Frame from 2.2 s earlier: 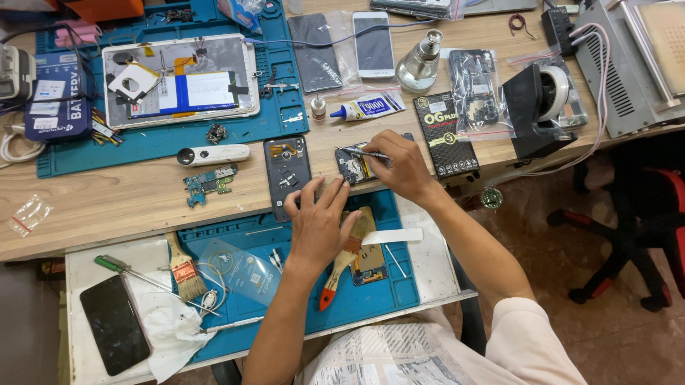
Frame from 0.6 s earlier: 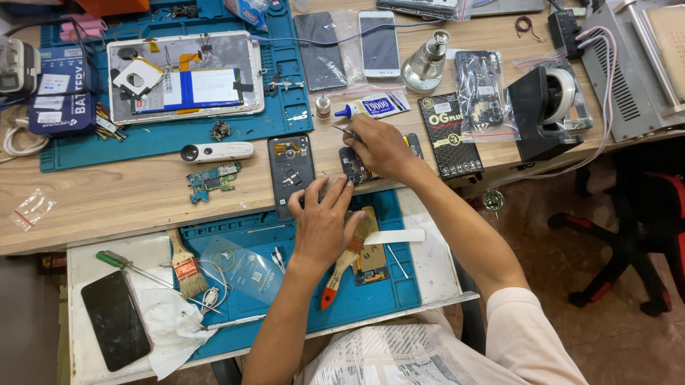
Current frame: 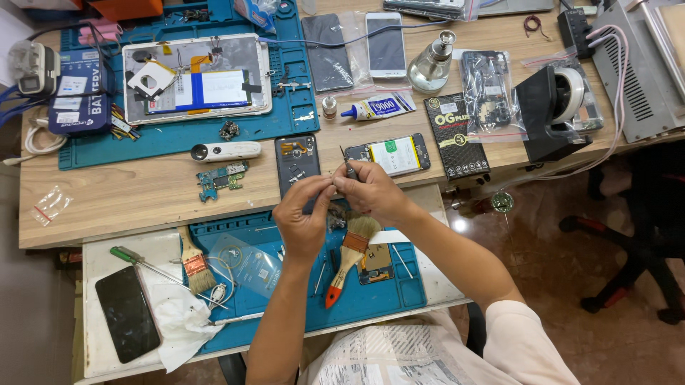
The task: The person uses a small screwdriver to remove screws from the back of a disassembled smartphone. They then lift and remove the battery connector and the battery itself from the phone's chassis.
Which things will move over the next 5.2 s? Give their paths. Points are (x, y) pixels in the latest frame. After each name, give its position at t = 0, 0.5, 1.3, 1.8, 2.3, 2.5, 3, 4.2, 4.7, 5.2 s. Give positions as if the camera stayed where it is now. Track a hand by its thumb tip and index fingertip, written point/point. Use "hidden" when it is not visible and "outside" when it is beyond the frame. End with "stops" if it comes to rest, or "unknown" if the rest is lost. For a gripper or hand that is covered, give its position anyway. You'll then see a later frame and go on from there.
opened smartphone with exposed battery: (387, 158) (387, 158) (387, 158) (387, 158) (387, 158) (387, 158) (387, 158) (366, 183) (365, 191) (361, 199)
small precision screwdriver with red cap: (351, 171) (347, 175) (377, 194) (378, 194) (379, 204) (379, 205) (385, 129) (397, 124) stops
left hand: (332, 185)/(332, 180) (315, 183)/(320, 183) (358, 203)/(358, 196) (349, 192)/(352, 193) (351, 191)/(352, 196) (350, 192)/(351, 195) (361, 205)/(360, 196) (369, 201)/(356, 202) (374, 201)/(357, 172) (372, 204)/(367, 181)
right hand: (336, 180)/(337, 187) (329, 184)/(329, 188) (355, 199)/(355, 203) (373, 194)/(362, 189) (365, 203)/(355, 188) (364, 204)/(354, 187) (400, 129)/(394, 122) (379, 192)/(380, 168) (380, 201)/(377, 169) (388, 185)/(383, 179)

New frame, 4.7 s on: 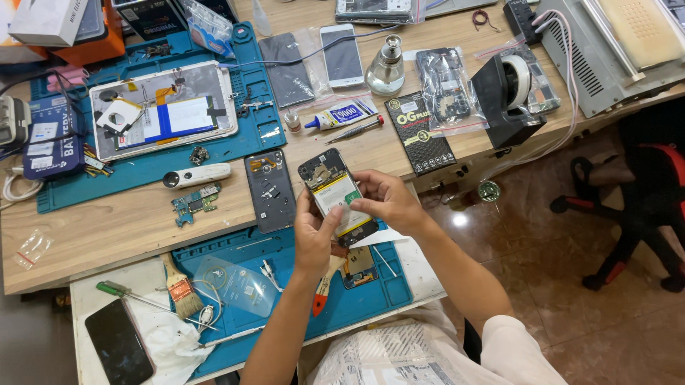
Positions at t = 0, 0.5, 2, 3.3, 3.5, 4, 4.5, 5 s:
opened smartphone with exposed battery: (338, 198) (335, 206) (338, 207) (348, 215) (349, 216) (351, 217) (355, 220) (357, 221)
black and silver motherboard cover: (322, 169) (325, 178) (333, 179) (343, 182) (344, 183) (344, 185) stops
left hand: (340, 207)/(323, 180) (341, 209)/(334, 188) (346, 210)/(341, 185) (352, 213)/(348, 185) (352, 213)/(347, 184) (352, 216)/(348, 189) (364, 226)/(353, 188) (365, 231)/(357, 190)
right hand: (348, 206)/(343, 175) (354, 189)/(348, 184) (353, 192)/(355, 184) (362, 182)/(358, 167) (361, 183)/(357, 168) (360, 184)/(357, 170) (348, 197)/(348, 181) (351, 197)/(349, 185)

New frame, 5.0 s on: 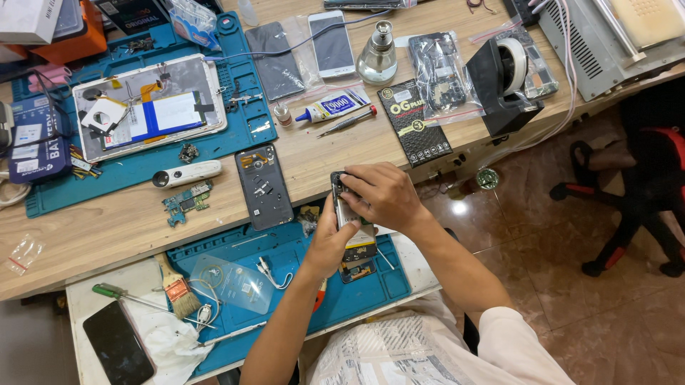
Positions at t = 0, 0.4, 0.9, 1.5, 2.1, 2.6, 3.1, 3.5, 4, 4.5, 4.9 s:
black and silver motherboard cover: (340, 183) (342, 184) (339, 188) (342, 182) (338, 181) (333, 180) (335, 179) (336, 181) (337, 181) (345, 168) (350, 165)
left hand: (360, 226)/(350, 184) (362, 225)/(354, 184) (347, 219)/(350, 196) (330, 194)/(326, 189) (320, 190)/(341, 181) (315, 188)/(337, 184) (315, 189)/(335, 190) (322, 188)/(327, 180) (322, 192)/(333, 182) (321, 197)/(352, 189) (328, 198)/(355, 191)
right hand: (345, 192)/(343, 179) (348, 193)/(343, 181) (347, 194)/(343, 185) (363, 168)/(359, 158) (365, 166)/(358, 162) (355, 181)/(349, 168) (355, 185)/(349, 169) (355, 184)/(352, 180) (356, 180)/(351, 175) (364, 167)/(358, 159) (367, 163)/(364, 154)

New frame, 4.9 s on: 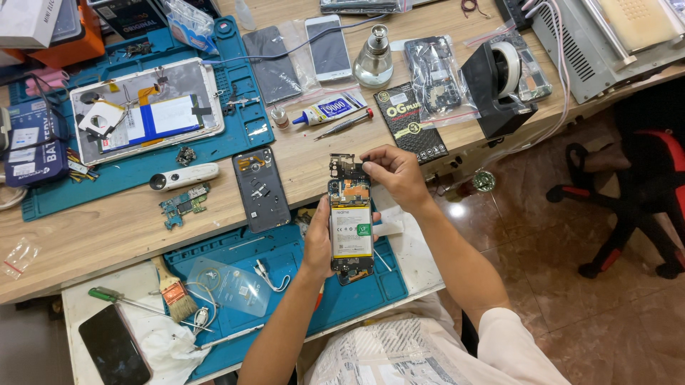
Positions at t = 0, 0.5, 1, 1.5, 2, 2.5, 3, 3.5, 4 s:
opened smartphone with exposed battery: (351, 225) (354, 227) (358, 227) (358, 228) (358, 226) (359, 228) (363, 231) (345, 223) (332, 232)
black and silver motherboard cover: (347, 167) (353, 170) (359, 170) (359, 171) (361, 168) (362, 172) (371, 160) (372, 153) (288, 157)
left hand: (325, 200)/(352, 193) (329, 205)/(357, 195) (354, 211)/(362, 196) (358, 214)/(364, 197) (361, 218)/(357, 191) (362, 219)/(360, 196) (364, 225)/(368, 207) (341, 211)/(345, 194) (325, 215)/(333, 199)
right hand: (364, 166)/(360, 156) (359, 176)/(356, 147) (357, 178)/(360, 144) (356, 174)/(362, 149) (358, 172)/(370, 147) (363, 174)/(372, 150) (370, 161)/(385, 141) (372, 155)/(377, 143) (288, 151)/(286, 141)

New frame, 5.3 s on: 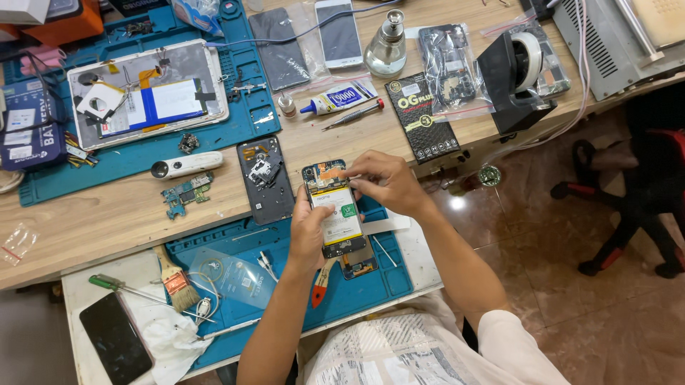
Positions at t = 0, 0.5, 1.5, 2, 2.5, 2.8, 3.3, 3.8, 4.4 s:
opened smartphone with exposed battery: (333, 207) (332, 206) (320, 203) (319, 205) (323, 207) (320, 206) (319, 207) (319, 208) (314, 207)
left hand: (333, 207)/(326, 178) (333, 210)/(324, 180) (302, 200)/(298, 175) (298, 194)/(290, 180) (293, 189)/(313, 170) (285, 190)/(308, 168) (285, 191)/(310, 167) (283, 191)/(305, 168) (275, 191)/(297, 165)
right hand: (352, 181)/(343, 176) (348, 186)/(343, 182) (342, 206)/(336, 200) (337, 209)/(327, 207) (341, 210)/(335, 206) (339, 209)/(330, 205) (337, 209)/(330, 209) (338, 208)/(328, 207) (333, 208)/(322, 206)

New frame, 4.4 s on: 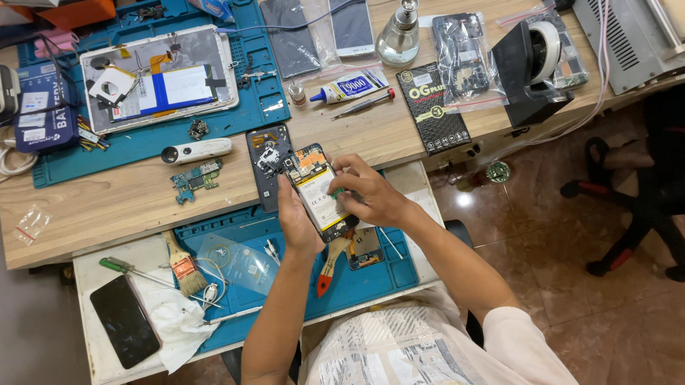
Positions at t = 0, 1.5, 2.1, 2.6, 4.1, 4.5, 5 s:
opened smartphone with exposed battery: (321, 194) (314, 189) (335, 203) (334, 197) (319, 198) (296, 195) (309, 198)
left hand: (282, 176)/(305, 151) (295, 203)/(285, 163) (338, 229)/(318, 189) (333, 222)/(317, 180) (302, 213)/(287, 172) (267, 207)/(271, 166) (272, 210)/(295, 164)
right hand: (340, 195)/(329, 193) (332, 186)/(328, 176) (339, 193)/(339, 194) (347, 193)/(349, 193) (337, 181)/(338, 188) (342, 179)/(337, 174) (326, 189)/(326, 186)

